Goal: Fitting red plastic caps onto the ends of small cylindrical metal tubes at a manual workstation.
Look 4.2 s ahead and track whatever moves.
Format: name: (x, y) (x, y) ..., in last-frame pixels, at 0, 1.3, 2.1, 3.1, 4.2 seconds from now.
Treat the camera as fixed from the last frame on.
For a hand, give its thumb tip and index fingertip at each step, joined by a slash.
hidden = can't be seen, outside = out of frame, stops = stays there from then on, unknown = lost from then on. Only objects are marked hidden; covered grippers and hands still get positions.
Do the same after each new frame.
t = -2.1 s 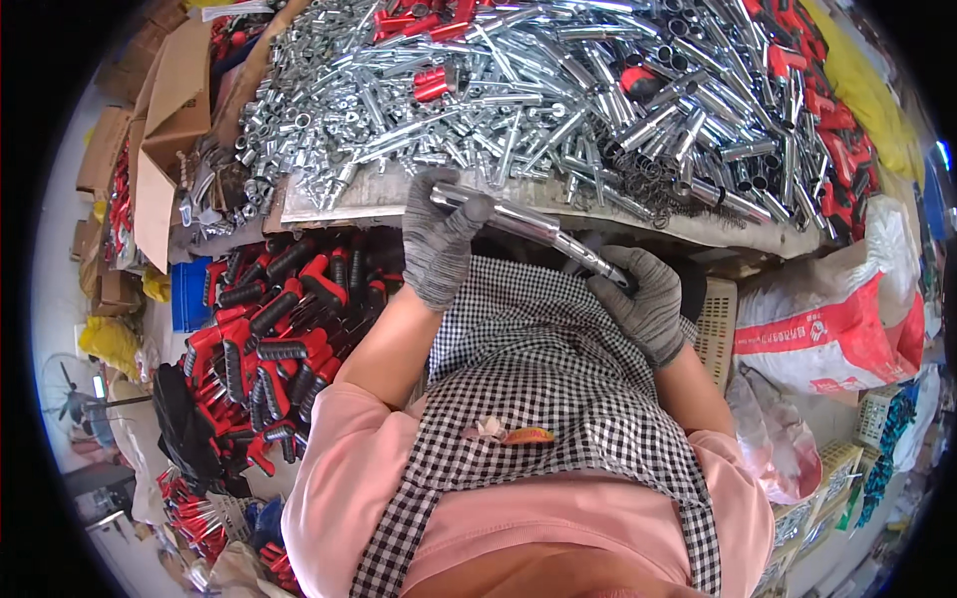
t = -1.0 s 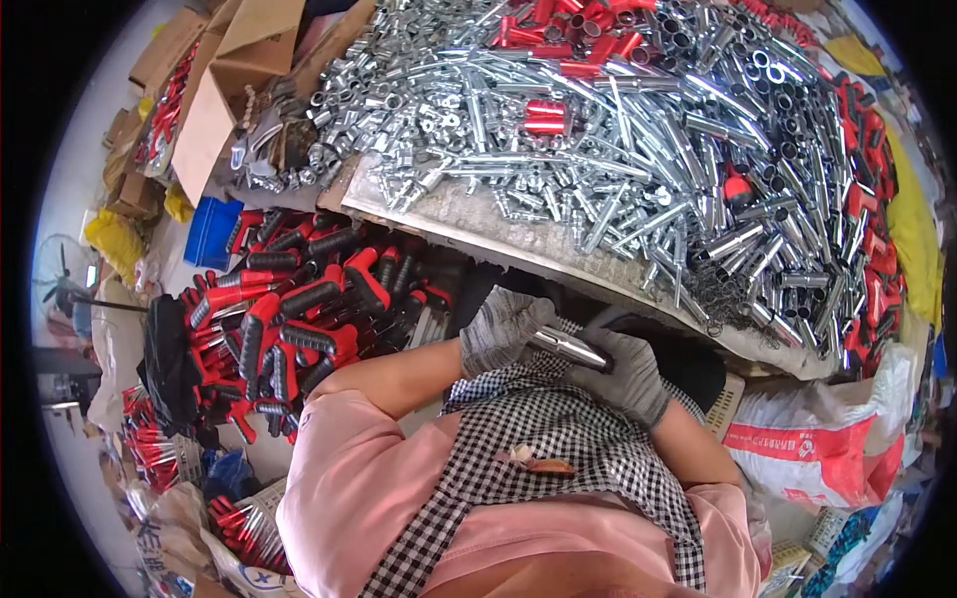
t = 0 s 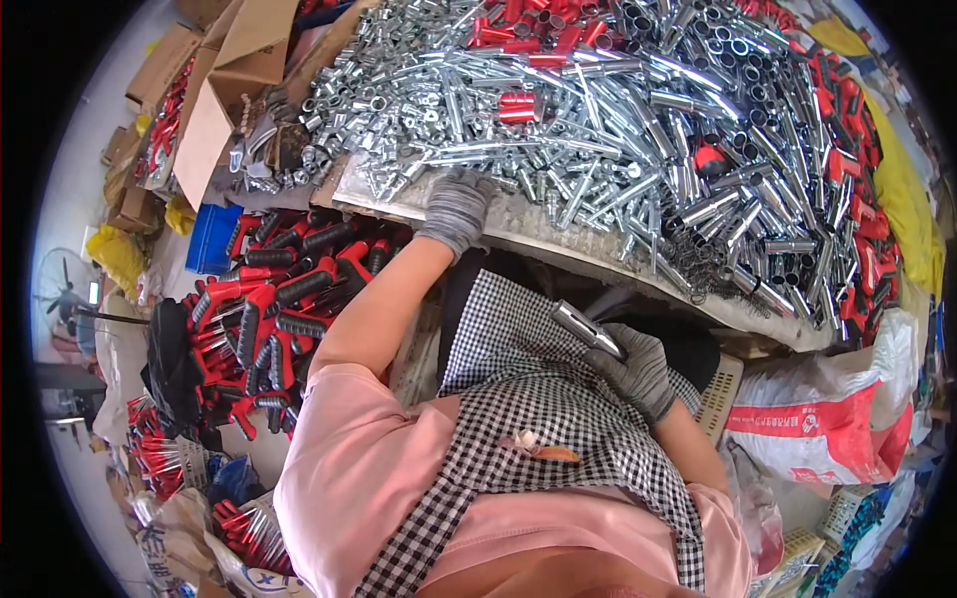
chrome metal tube assembly: (589, 330) (588, 349) (590, 326) (732, 23) (758, 47)
left hand: (488, 199)/(486, 186) (566, 361)/(571, 332) (570, 343)/(582, 303) outside outside
right hand: (588, 358)/(598, 334) (584, 368)/(592, 341) (579, 346)/(590, 313) (750, 29)/(743, 46) (755, 41)/(762, 52)

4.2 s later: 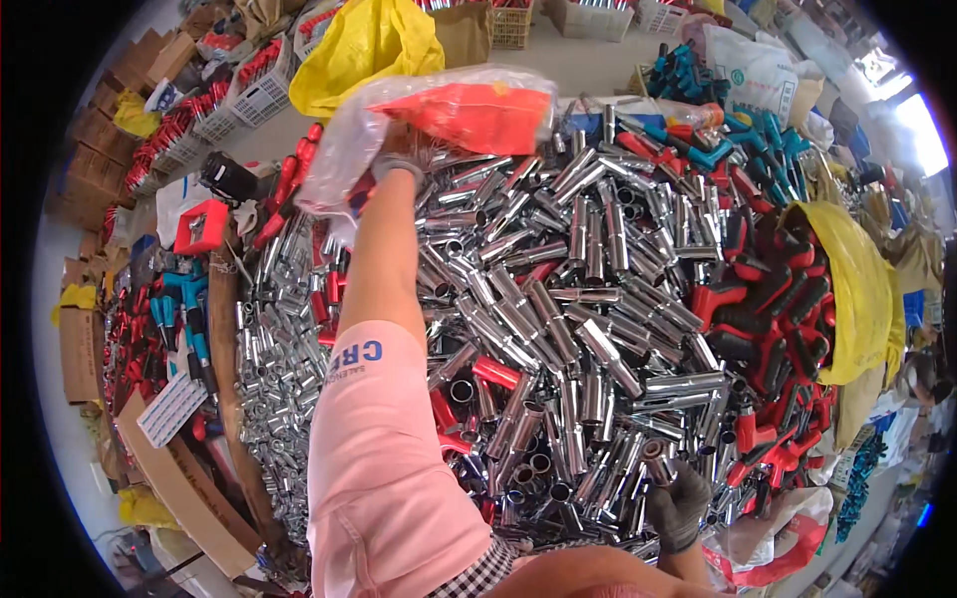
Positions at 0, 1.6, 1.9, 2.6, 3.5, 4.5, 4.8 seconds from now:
chrome metal tube assembly: (659, 466) (705, 529) (666, 563) outside (494, 585) (453, 567) (437, 546)
metal tray of small pins: hidden (455, 344) (406, 545) (447, 561) (480, 594) (475, 577) (471, 567)
clear and orange plastic bag: (434, 123) (285, 187) hidden hidden hidden hidden hidden
left hand: (416, 154)/(407, 129) (347, 361)/(341, 324) (343, 568)/(327, 545) (406, 582)/(391, 568) (438, 590)/(436, 575) (468, 588)/(466, 585) (469, 573)/(460, 570)
right hand: (648, 492)/(665, 463) (692, 549)/(695, 526) (656, 586)/(657, 567) outside (500, 592)/(504, 577) (463, 577)/(466, 559) (447, 559)/(447, 537)

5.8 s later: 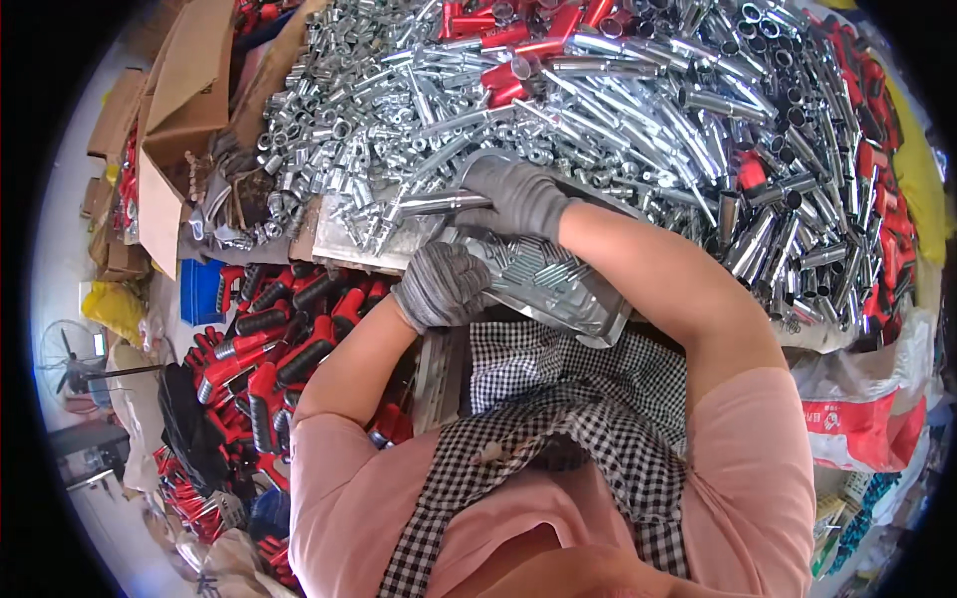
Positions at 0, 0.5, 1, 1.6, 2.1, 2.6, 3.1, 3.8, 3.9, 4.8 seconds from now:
chrome metal tube assembly: (446, 202) (398, 214) (411, 172) (632, 335) (628, 333) (631, 396) (629, 425) (636, 395) (634, 385) (633, 327)
metal tray of small pins: (541, 251) (522, 258) (530, 233) stops
red cylindrical sleeve cap: (501, 78) (501, 78) (501, 78) (501, 78) (501, 78) (501, 78) (501, 78) (501, 78) (501, 78) (475, 81)
left hand: (482, 301)/(483, 280) (468, 302)/(468, 290) (493, 294)/(490, 269) (553, 209)/(554, 191) (553, 233)/(551, 227) (619, 367)/(610, 364) (627, 426)/(619, 418) (638, 418)/(611, 383) (639, 405)/(614, 367) (479, 82)/(461, 57)
right hand: (454, 223)/(463, 193) (422, 227)/(425, 196) (433, 210)/(454, 173) (641, 369)/(653, 338) (635, 367)/(644, 327) (618, 412)/(656, 354) (619, 429)/(645, 392) (640, 411)/(659, 379) (645, 398)/(662, 363) (657, 389)/(638, 338)

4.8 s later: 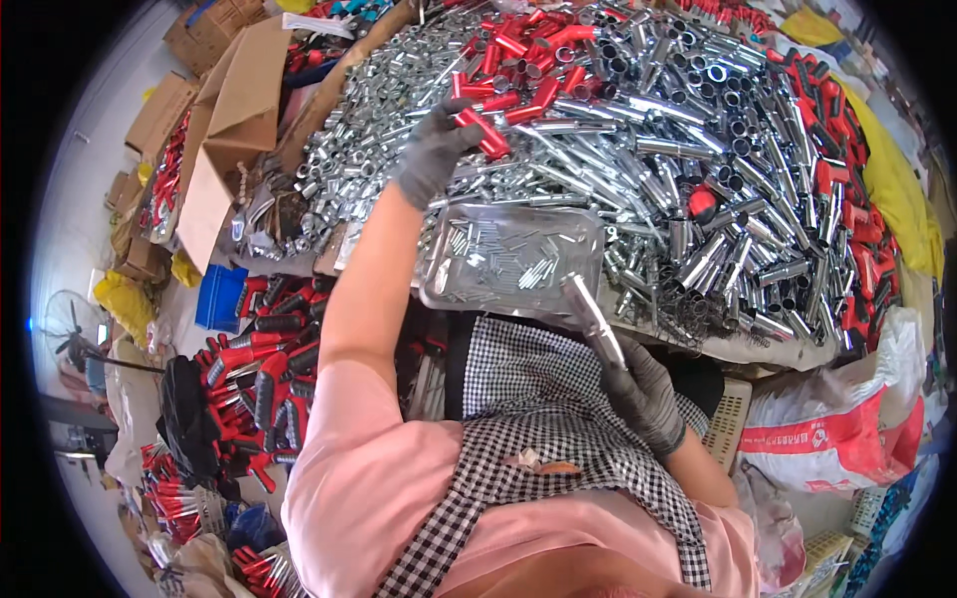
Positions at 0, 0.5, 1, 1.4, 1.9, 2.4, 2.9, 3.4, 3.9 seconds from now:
chrome metal tube assembly: (595, 323) (573, 342) (570, 366) (522, 369) (511, 352) (544, 355) (558, 387) (638, 386) (660, 347)
red cylindrical sleeve cap: (481, 132) (505, 256) (513, 316) (503, 319) (496, 295) (528, 288) (597, 341) (691, 374) (705, 358)
left hand: (483, 131)/(473, 113) (492, 267)/(496, 199) (514, 345)/(523, 284) (476, 307)/(511, 259) (490, 321)/(522, 297) (530, 318)/(554, 311) (590, 364)/(597, 360) (674, 399)/(674, 372) (683, 365)/(691, 335)
right hand: (615, 373)/(603, 338) (607, 397)/(579, 354) (605, 410)/(584, 368) (545, 382)/(518, 365) (510, 368)/(493, 351) (532, 368)/(537, 312) (756, 350)/(765, 338) (754, 341)/(759, 333) (741, 333)/(746, 290)

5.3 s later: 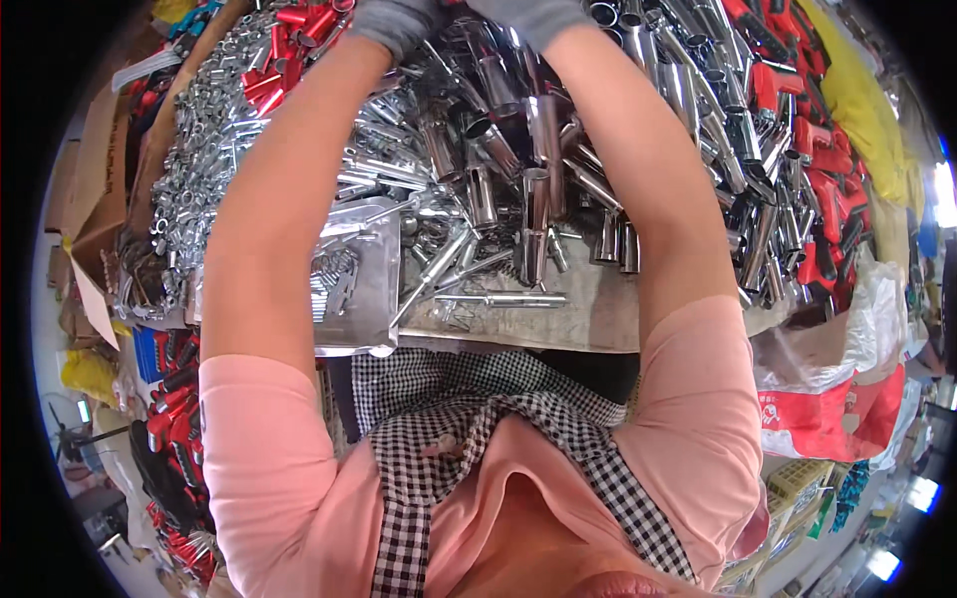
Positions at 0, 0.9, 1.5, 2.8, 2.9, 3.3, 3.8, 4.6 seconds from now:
chrome metal tube assembly: hidden (281, 302) (351, 403) (329, 380) (328, 379) (328, 382) (361, 389) (311, 372)
red cylindrical sleeve cap: hidden (297, 185) (374, 354) (359, 356) (359, 353) (361, 359) (402, 369) (366, 361)
red and black pistol-grip handle: (531, 144) (531, 144) (531, 144) (525, 112) (524, 113) outside (667, 346) (525, 399)
dark coil spring: hidden hidden hidden (391, 327) (391, 323) (395, 329) (451, 348) (420, 355)
left hand: outside (290, 228)/(283, 208) (399, 397)/(384, 352) (373, 385)/(360, 351) (373, 384)/(359, 355) (375, 390)/(357, 356) (403, 392)/(384, 359) (345, 380)/(340, 345)
right hand: outside (594, 284)/(595, 251) (570, 252)/(579, 236) (538, 139)/(529, 113) (535, 136)/(526, 107) (645, 56)/outside (670, 387)/(645, 336) (496, 435)/(483, 347)

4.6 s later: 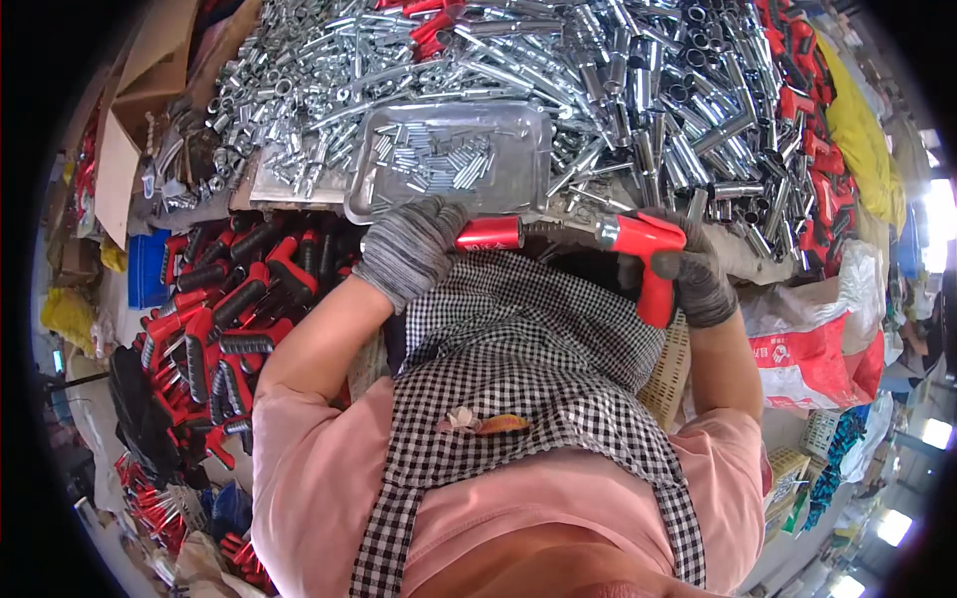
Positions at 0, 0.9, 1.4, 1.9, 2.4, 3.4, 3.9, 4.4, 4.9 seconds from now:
chrome metal tube assembly: (419, 239) (432, 227) (427, 277) (426, 235) (433, 268) (434, 239) (417, 313) (396, 205) (399, 150)
red cylindrical sleeve cap: (487, 233) (506, 234) (500, 278) (503, 247) (508, 270) (510, 254) (500, 311) (502, 232) (508, 193)
red and black pistol-grip handle: (653, 257) (593, 263) (586, 276) (592, 272) (595, 277) (589, 279) (600, 276) (586, 275) (579, 265)
left hand: (458, 251)/(461, 215) (467, 236)/(470, 210) (468, 306)/(477, 282) (469, 259)/(476, 226) (470, 302)/(479, 281) (462, 263)/(474, 237) (455, 354)/(489, 335) (447, 224)/(453, 201) (460, 171)/(471, 144)
right hand: (661, 258)/(635, 207) (571, 276)/(554, 232) (586, 291)/(555, 268) (582, 293)/(566, 236) (584, 297)/(555, 272) (577, 297)/(549, 253) (587, 319)/(549, 314) (569, 285)/(544, 239) (576, 260)/(548, 218)

